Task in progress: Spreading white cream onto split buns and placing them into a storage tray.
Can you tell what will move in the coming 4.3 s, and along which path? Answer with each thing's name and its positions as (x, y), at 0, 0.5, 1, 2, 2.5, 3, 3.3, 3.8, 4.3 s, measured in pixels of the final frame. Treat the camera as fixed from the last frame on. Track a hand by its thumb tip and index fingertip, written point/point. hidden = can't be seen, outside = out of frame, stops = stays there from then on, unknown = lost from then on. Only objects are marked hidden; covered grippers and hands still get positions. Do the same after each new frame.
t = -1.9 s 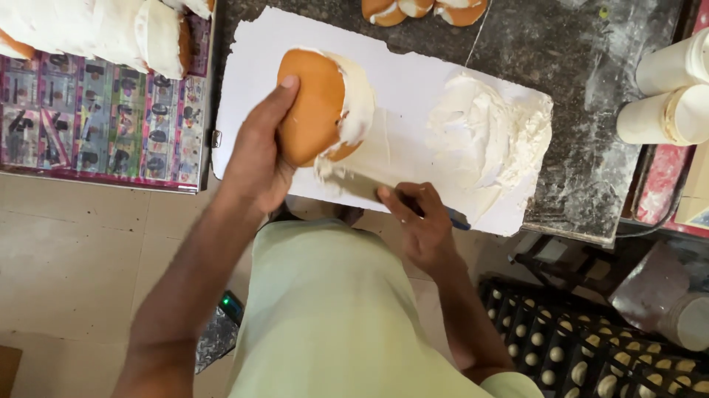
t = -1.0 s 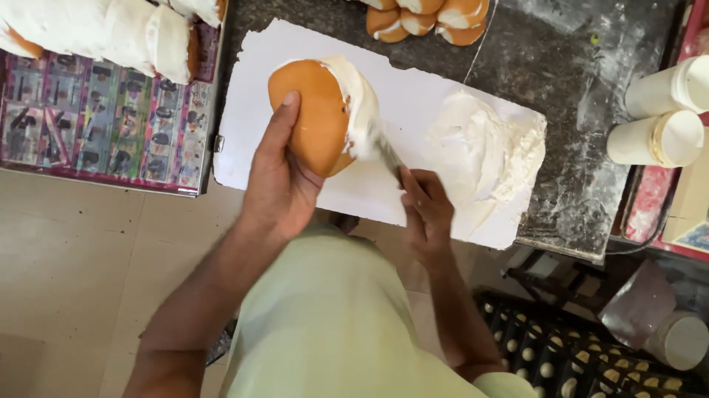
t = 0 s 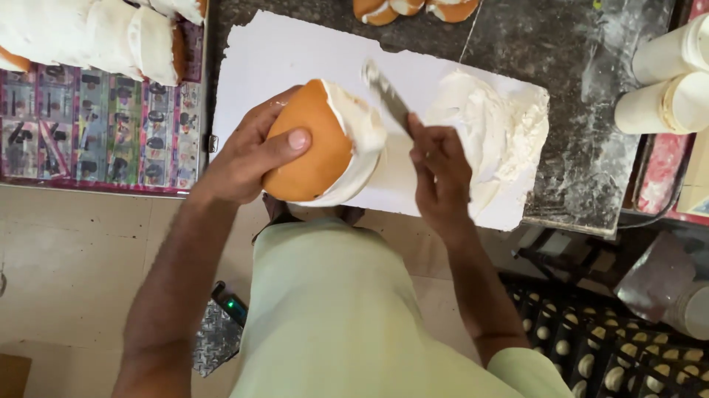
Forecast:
split bun with cream: (325, 144) (311, 113) (317, 139) (312, 181) (305, 181) (300, 116) (294, 113) (300, 136) (277, 101)
blue-handled metal spatula: (403, 115) (383, 190) (369, 181) (370, 166) (377, 144) (393, 166) (382, 197) (376, 193) (371, 151)
left hand: (303, 136)/(329, 98) (269, 90)/(309, 84) (276, 105)/(321, 97) (285, 128)/(338, 140) (284, 130)/(332, 138) (260, 84)/(297, 90) (233, 92)/(281, 82) (253, 105)/(296, 92) (225, 117)/(269, 82)
right hand: (414, 153)/(413, 122) (399, 198)/(379, 181) (373, 192)/(376, 171) (368, 201)/(375, 170) (395, 174)/(390, 149) (410, 186)/(390, 158) (401, 207)/(378, 188) (383, 197)/(383, 186) (380, 181)/(374, 161)

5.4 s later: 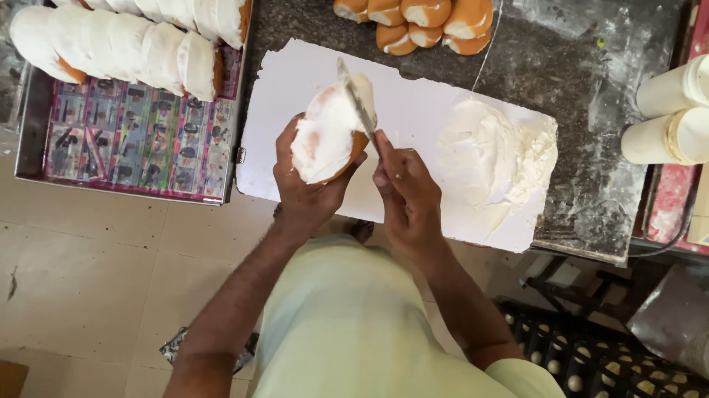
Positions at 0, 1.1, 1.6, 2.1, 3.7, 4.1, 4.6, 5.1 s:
split bun with cream: (331, 129) (224, 91) (214, 58) (223, 76) stops
split bun with cream: hidden hidden hidden hidden hidden (339, 111) (375, 171) (369, 164)
blue-handled metal spatula: (371, 130) (426, 178) (412, 184) (406, 185) (502, 196) (472, 187) (415, 190) (447, 161)
left hand: (362, 160)/(306, 114) (239, 109)/(206, 86) (229, 79)/(191, 68) (223, 101)/(194, 98) unknown
right hand: (376, 174)/(379, 134) (427, 211)/(430, 183) (417, 210)/(418, 184) (410, 209)/(410, 183) (491, 221)/(506, 202) (473, 200)/(475, 184) (420, 211)/(425, 190) (452, 197)/(449, 177)

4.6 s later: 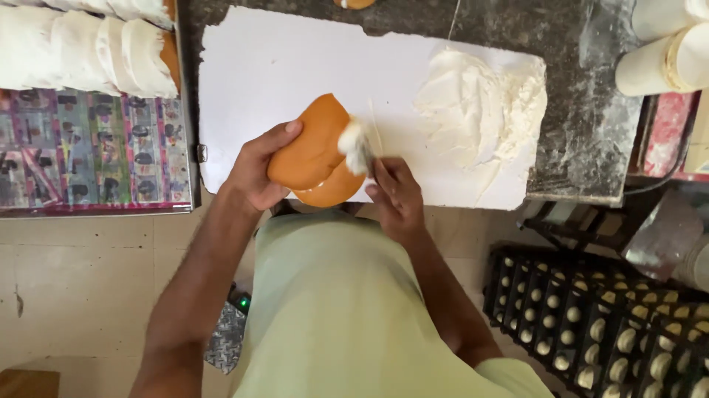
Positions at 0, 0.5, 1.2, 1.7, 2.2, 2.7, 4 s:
split bun with cream: (317, 153) (306, 147) (296, 176) (293, 170) (294, 101) (293, 120) (289, 105)
blue-handled metal spatula: (369, 166) (394, 131) (364, 177) (363, 132) (385, 169) (355, 167) (379, 205)
left hand: (292, 124)/(327, 125) (278, 118)/(316, 122) (266, 132)/(323, 144) (263, 130)/(319, 139) (255, 83)/(292, 84) (239, 101)/(276, 89) (249, 110)/(282, 94)
right hand: (378, 187)/(379, 164) (407, 169)/(397, 149) (367, 203)/(364, 189) (381, 173)/(376, 146) (406, 194)/(379, 163) (360, 188)/(367, 163) (389, 213)/(384, 205)

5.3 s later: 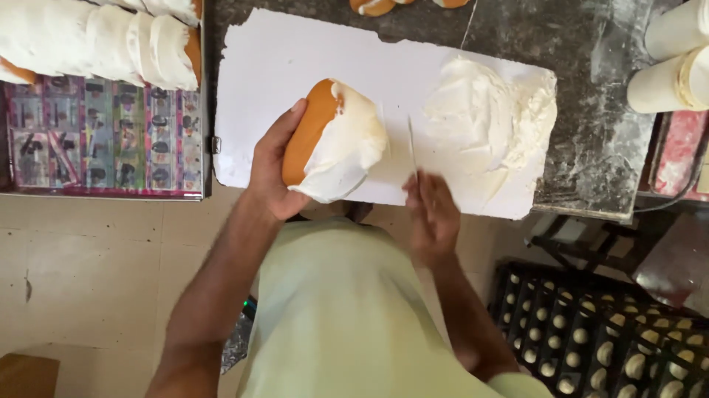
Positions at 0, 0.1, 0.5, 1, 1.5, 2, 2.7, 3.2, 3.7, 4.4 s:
split bun with cream: (333, 140) (326, 132) (323, 152) (305, 103) (313, 136) (283, 114) (271, 96) (298, 117) (288, 104) (45, 129)
blue-handled metal spatula: (414, 164) (387, 155) (390, 127) (398, 171) (361, 135) (386, 164) (371, 173) (344, 97) (321, 137) (368, 152)
left hand: (294, 102)/(340, 99) (288, 99)/(334, 97) (291, 116)/(334, 118) (264, 79)/(300, 70) (262, 101)/(308, 90) (223, 103)/(270, 75) (289, 144)/(271, 113) (337, 145)/(266, 105) (310, 127)/(250, 90) (79, 141)/(19, 140)
right hand: (406, 196)/(407, 175) (404, 183)/(400, 159) (412, 156)/(405, 130) (411, 186)/(384, 163) (362, 176)/(369, 140) (393, 174)/(379, 167) (376, 196)/(379, 149) (351, 160)/(356, 106) (345, 167)/(323, 140) (374, 183)/(368, 152)

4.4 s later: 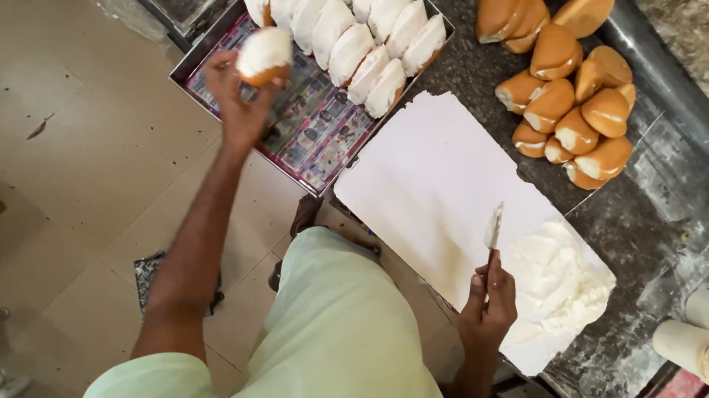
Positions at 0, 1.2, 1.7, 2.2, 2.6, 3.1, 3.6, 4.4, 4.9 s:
split bun with cream: (264, 57) (239, 35) stops
split bun with cream: (512, 21) hidden hidden hidden (465, 169) (504, 248) (527, 248) (540, 255) (556, 259)
blue-handled metal spatula: (492, 250) (493, 249) (514, 319) (536, 293) (531, 304) (498, 281) (505, 259) (510, 259) (540, 249)
left hand: (277, 82)/(247, 54) (243, 51)/(195, 54) (521, 42)/(516, 38) unknown
right hand: (478, 274)/(493, 250) (482, 276)/(497, 254) (503, 314)/(508, 297) (515, 310)/(538, 299) (509, 315)/(526, 299) (487, 297)/(485, 272) (504, 290)/(509, 280) (493, 287)/(513, 267) (525, 285)/(545, 269)

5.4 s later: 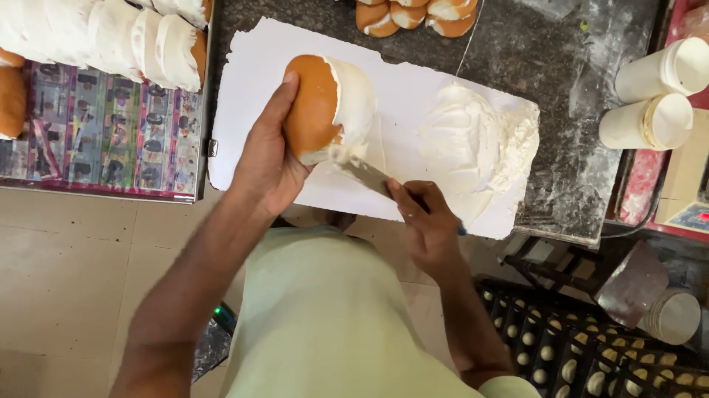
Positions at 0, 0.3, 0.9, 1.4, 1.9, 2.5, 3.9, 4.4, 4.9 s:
split bun with cream: (328, 109) (342, 114) (322, 91) (320, 85) (328, 129) (320, 109) (294, 88) (304, 113) (327, 112)
blue-handled metal spatula: (390, 188) (384, 136) (397, 158) (406, 123) (397, 144) (391, 182) (363, 148) (370, 146) (358, 132)
left hand: (288, 76)/(324, 78) (300, 87)/(337, 86) (279, 73)/(318, 64) (280, 80)/(317, 72) (297, 96)/(328, 89) (289, 87)/(313, 82) (277, 118)/(296, 91) (340, 147)/(295, 105) (350, 142)/(293, 97)
right hand: (410, 204)/(395, 177) (370, 181)/(381, 147) (398, 187)/(396, 168) (399, 163)/(403, 145) (409, 173)/(410, 145) (405, 197)/(383, 177) (363, 187)/(369, 151) (371, 185)/(377, 136) (368, 169)/(366, 134)

